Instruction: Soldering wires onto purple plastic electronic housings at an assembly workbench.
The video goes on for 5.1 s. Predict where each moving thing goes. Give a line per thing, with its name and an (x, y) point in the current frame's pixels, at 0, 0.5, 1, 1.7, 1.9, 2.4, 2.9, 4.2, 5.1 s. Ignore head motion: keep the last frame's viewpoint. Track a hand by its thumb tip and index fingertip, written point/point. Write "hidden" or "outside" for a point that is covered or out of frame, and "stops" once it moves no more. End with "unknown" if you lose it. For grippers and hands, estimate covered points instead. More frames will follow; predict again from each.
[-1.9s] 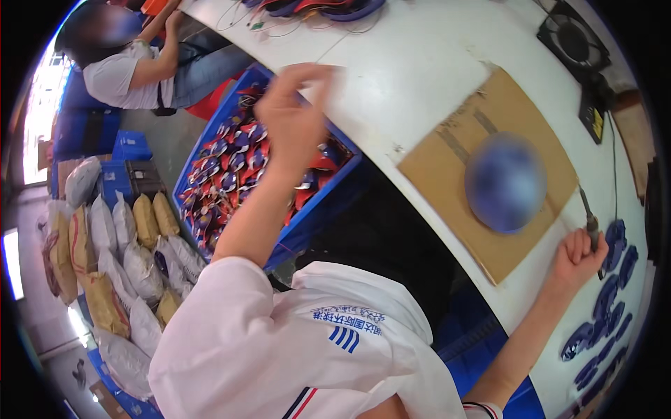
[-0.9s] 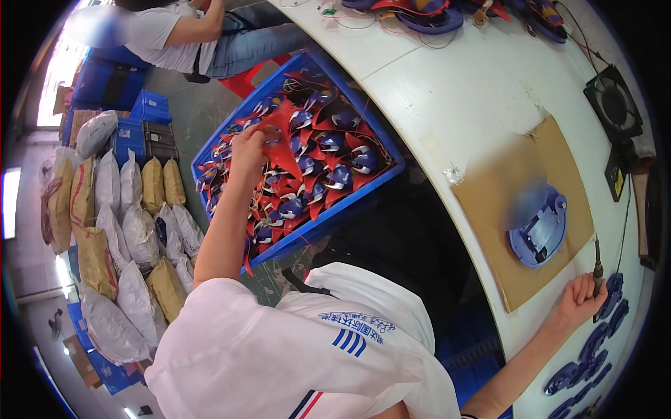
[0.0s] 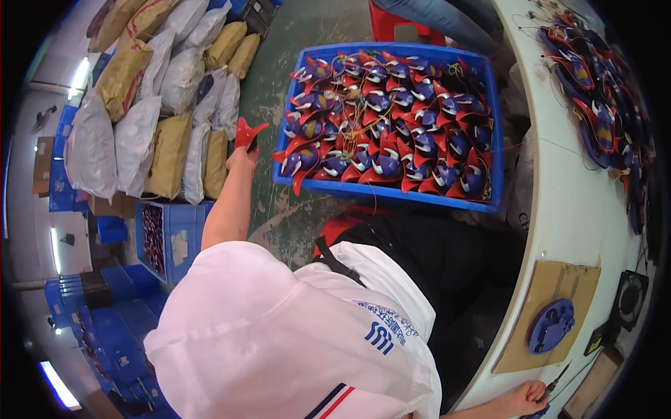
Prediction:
soldering iron: (550, 388) (554, 384) (546, 383) (542, 386) (539, 384) (548, 370) (550, 370) (545, 370) (551, 382)
red plastic fin-shaped piece: (247, 134) (299, 210) (228, 167) (504, 46) (586, 122) hidden (560, 411) (571, 396) (571, 396)
left hand: (242, 145)/(241, 142) (290, 209)/(288, 210) (223, 162)/(226, 166) (470, 36)/(476, 30) (560, 91)/(567, 91) unknown
right hand: (549, 391)/(539, 397) (555, 390)/(546, 397) (543, 407)/(538, 407) (543, 393)/(544, 387) (543, 389)/(547, 380) (550, 377)/(551, 369) (552, 372)/(551, 370) (546, 376)/(545, 374) (552, 387)/(539, 396)

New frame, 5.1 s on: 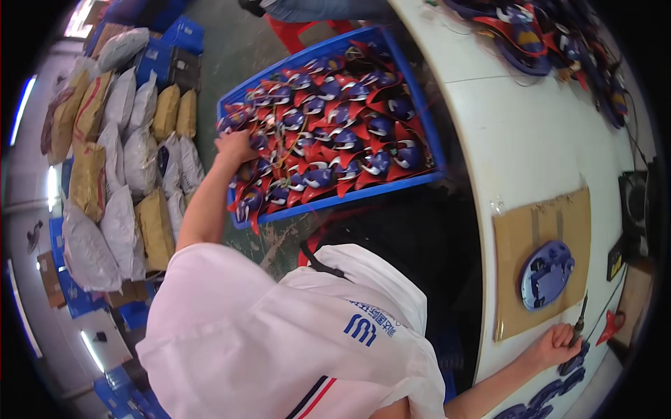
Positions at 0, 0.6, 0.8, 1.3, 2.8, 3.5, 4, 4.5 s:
soldering iron: (578, 329) (573, 331) (573, 330) (572, 330) (572, 337) (552, 330) hidden hidden
red and purple wired toy shell: (250, 141) (214, 97) (204, 21) hidden (547, 83) stops
left hand: (253, 155)/(246, 142) (223, 78)/(225, 71) (211, 30)/(211, 11) unknown
right hand: (581, 334)/(569, 346) (575, 340)/(573, 334) (577, 339)/(575, 330) (575, 338)/(577, 327) (577, 346)/(582, 327) (563, 336)/(560, 322) unknown

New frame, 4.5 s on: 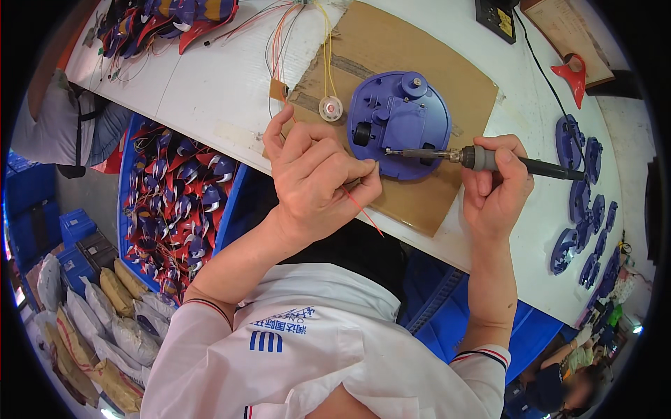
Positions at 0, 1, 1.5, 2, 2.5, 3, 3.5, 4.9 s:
soldering iron: hidden (485, 156) (518, 149) (515, 140) (489, 133) (486, 133) (486, 134) hidden
purple plastic housing: (398, 125) (398, 125) (398, 125) (379, 125) stops

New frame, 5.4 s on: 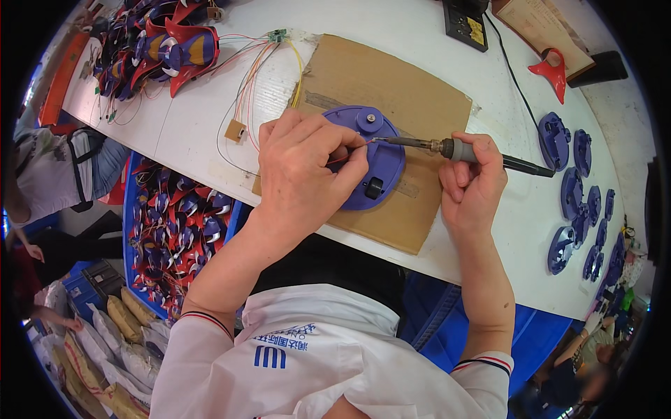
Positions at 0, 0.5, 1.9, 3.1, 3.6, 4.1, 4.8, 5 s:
soldering iron: (458, 149) (475, 144) (490, 144) (485, 111) (471, 93) (463, 98) (450, 106) (518, 123)
purple plastic housing: (358, 156) (353, 150) (230, 57) hidden hidden hidden hidden hidden
red and purple wired toy shell: (183, 51) (183, 51) (203, 39) hidden hidden hidden hidden hidden
purple plastic housing: (582, 151) (582, 151) (582, 151) (582, 151) (582, 151) (585, 153) (584, 223) (497, 216)
purple plastic housing: (593, 204) (593, 204) (593, 204) (593, 204) (582, 202) (559, 198) stops
purple plastic housing: (580, 224) (580, 224) (580, 224) (580, 224) (562, 221) (537, 175) stops
left hand: (350, 149)/(352, 152) (361, 157)/(359, 132) (252, 76)/(230, 28) (564, 254)/(592, 239) (542, 237)/(566, 218) (585, 175)/(590, 135) (569, 243)/(590, 200) (460, 250)/(531, 187)
right hand: (481, 140)/(457, 134) (495, 136)/(475, 125) (508, 140)/(492, 130) (483, 114)/(464, 104) (404, 111)/(397, 93) (424, 113)/(411, 101) (447, 149)/(435, 106) (544, 148)/(523, 125)

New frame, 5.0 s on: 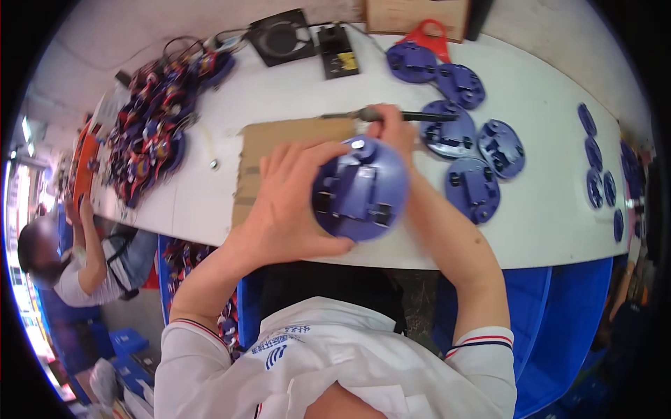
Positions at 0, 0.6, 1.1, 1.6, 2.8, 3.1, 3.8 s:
soldering iron: (371, 113) (387, 117) (383, 109) (377, 115) (377, 113) (374, 117) (387, 111)
purple plastic housing: (360, 189) (292, 194) stops
red and purple wired toy shell: hidden hidden (186, 323) (194, 316) (128, 324) (106, 324) hidden
left hand: (350, 227)/(358, 153) (294, 215)/(259, 175) (179, 313)/(172, 318) (197, 308)/(186, 311) (150, 311)/(141, 313) (115, 320)/(115, 314) (70, 156)/(79, 144)
right hand: (404, 115)/(383, 111) (365, 110)/(364, 119) (387, 101)/(394, 115) (373, 98)/(387, 110) (374, 105)/(378, 116) (368, 109)/(370, 120) (394, 102)/(393, 112)

